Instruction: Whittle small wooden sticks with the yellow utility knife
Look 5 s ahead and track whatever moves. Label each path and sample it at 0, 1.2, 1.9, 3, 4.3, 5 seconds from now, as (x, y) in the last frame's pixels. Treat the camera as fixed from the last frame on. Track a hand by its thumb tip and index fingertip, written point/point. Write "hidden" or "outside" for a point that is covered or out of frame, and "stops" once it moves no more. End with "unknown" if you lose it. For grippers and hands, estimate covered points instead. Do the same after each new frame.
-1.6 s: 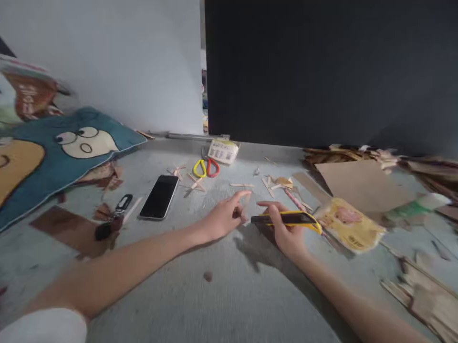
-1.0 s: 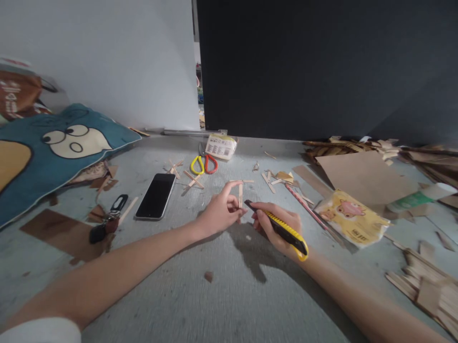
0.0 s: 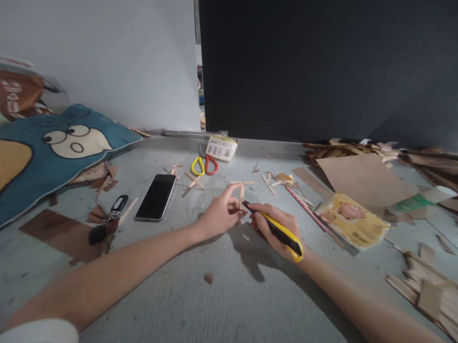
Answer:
small wooden stick: (242, 196) (239, 207) (238, 202) (243, 199) (246, 193) (240, 200)
left hand: (251, 211)/(247, 187) (236, 202)/(237, 207) (240, 201)/(240, 202) (245, 205)/(252, 196) (244, 204)/(246, 196) (239, 198)/(244, 201)

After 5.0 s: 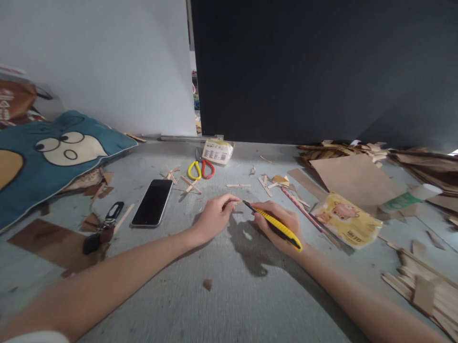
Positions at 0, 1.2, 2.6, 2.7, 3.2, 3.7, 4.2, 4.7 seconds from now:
yellow utility knife: (276, 222) (269, 226) (259, 232) (260, 231) (262, 232) (262, 231) stops
small wooden stick: (238, 203) (245, 196) (239, 197) (241, 197) stops
left hand: (236, 202)/(241, 204) (244, 206)/(243, 200) (239, 206)/(242, 199) (240, 207)/(243, 201) (242, 205)/(241, 197) stops
right hand: (257, 216)/(251, 209) (251, 217)/(253, 210) (244, 220)/(243, 215) (244, 220)/(244, 215) (247, 218)/(247, 213) stops

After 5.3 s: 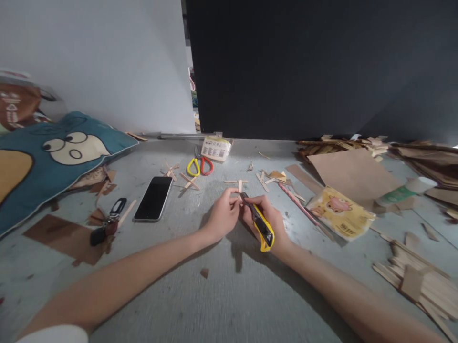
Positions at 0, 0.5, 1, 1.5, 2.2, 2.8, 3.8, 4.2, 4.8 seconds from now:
yellow utility knife: (259, 220) (264, 218) (261, 220) (266, 232) (271, 208) (268, 209) (274, 212) (272, 215) (270, 214)
small wooden stick: (240, 189) (242, 188) (241, 187) (234, 187) (250, 187) (254, 189) (258, 193) (259, 192) (255, 194)
left hand: (245, 201)/(243, 195) (245, 199)/(243, 194) (245, 198)/(243, 194) (242, 191)/(236, 189) (252, 196)/(248, 199) (254, 200)/(254, 198) stops
right hand: (246, 210)/(247, 206) (249, 208)/(251, 204) (246, 209)/(250, 206) (247, 214)/(250, 212) (257, 200)/(255, 197) (255, 201)/(252, 198) (257, 202)/(256, 200) (256, 208)/(254, 203) (253, 200)/(252, 203)

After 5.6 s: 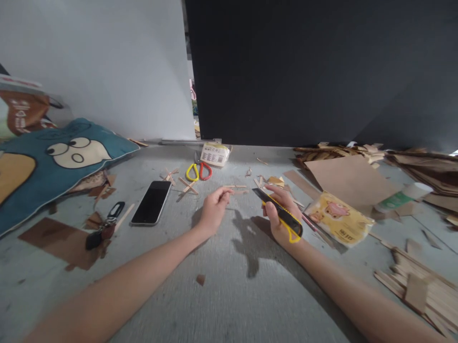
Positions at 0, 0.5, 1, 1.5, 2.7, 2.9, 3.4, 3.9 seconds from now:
yellow utility knife: (280, 213) (270, 208) (260, 222) (255, 226) (252, 215) (260, 208) (251, 218) (250, 217)
small wooden stick: (238, 191) (245, 206) (243, 209) (239, 208) (246, 204) (256, 196) (249, 201) (247, 195)
left hand: (231, 193)/(233, 196) (244, 205)/(241, 207) (245, 206)/(243, 205) (240, 209)/(240, 203) (249, 207)/(245, 203) (251, 208)/(250, 206) (253, 203)/(247, 212) (253, 204)/(249, 207)
right hand: (264, 203)/(265, 192) (258, 210)/(253, 202) (248, 216)/(245, 216) (255, 224)/(246, 224) (255, 215)/(249, 214) (263, 209)/(253, 203) (256, 215)/(247, 211) (254, 216)/(248, 213)

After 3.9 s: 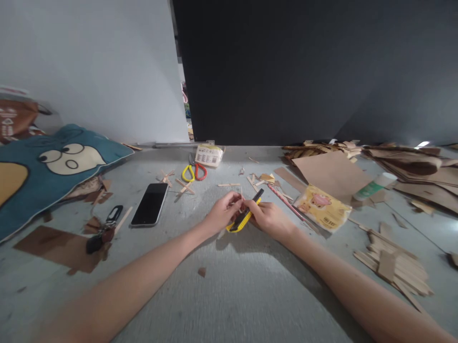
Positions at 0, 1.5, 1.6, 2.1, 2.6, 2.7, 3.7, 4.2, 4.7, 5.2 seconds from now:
yellow utility knife: (245, 212) (272, 211) (270, 210) (262, 222) (263, 226) (264, 227) (260, 227) (257, 227) (257, 224) (265, 225)
small wooden stick: (241, 192) (232, 189) (233, 190) (234, 192) (240, 191) (241, 190) (244, 193) (241, 194) (240, 191) (245, 192)
left hand: (247, 200)/(243, 203) (236, 190)/(240, 194) (236, 190)/(240, 193) (235, 193)/(233, 205) (238, 200)/(239, 209) (238, 200)/(240, 210) (237, 206)/(239, 213) (236, 208)/(237, 214) (234, 206)/(234, 211) (238, 204)/(240, 213)
right hand: (249, 211)/(243, 209) (259, 200)/(258, 190) (259, 200)/(256, 189) (251, 213)/(245, 198) (250, 214)/(246, 203) (250, 215)/(246, 203) (249, 215)/(243, 206) (247, 215)/(240, 207) (245, 211)/(241, 205) (251, 208)/(245, 205)

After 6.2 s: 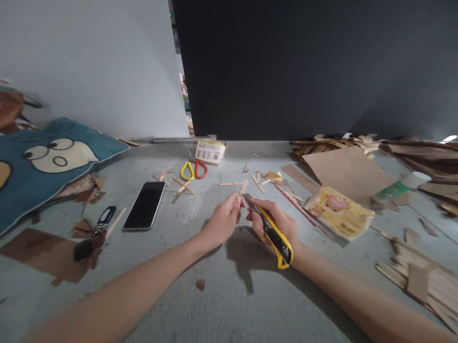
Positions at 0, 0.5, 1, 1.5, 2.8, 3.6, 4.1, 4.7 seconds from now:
yellow utility knife: (270, 229) (274, 226) (276, 224) (277, 217) (272, 210) (276, 224) (271, 223) (270, 223)
left hand: (242, 197)/(242, 210) (243, 196)/(242, 211) (242, 196)/(239, 210) (241, 195)/(239, 208) (239, 191)/(237, 205) (240, 195)/(238, 208) (235, 193)/(238, 199) (239, 196)/(241, 204)
right hand: (254, 214)/(251, 202) (255, 211)/(252, 203) (254, 209)/(254, 207) (259, 201)/(256, 203) (254, 199)/(254, 200) (255, 210)/(256, 207) (251, 210)/(254, 205) (251, 211)/(252, 206)

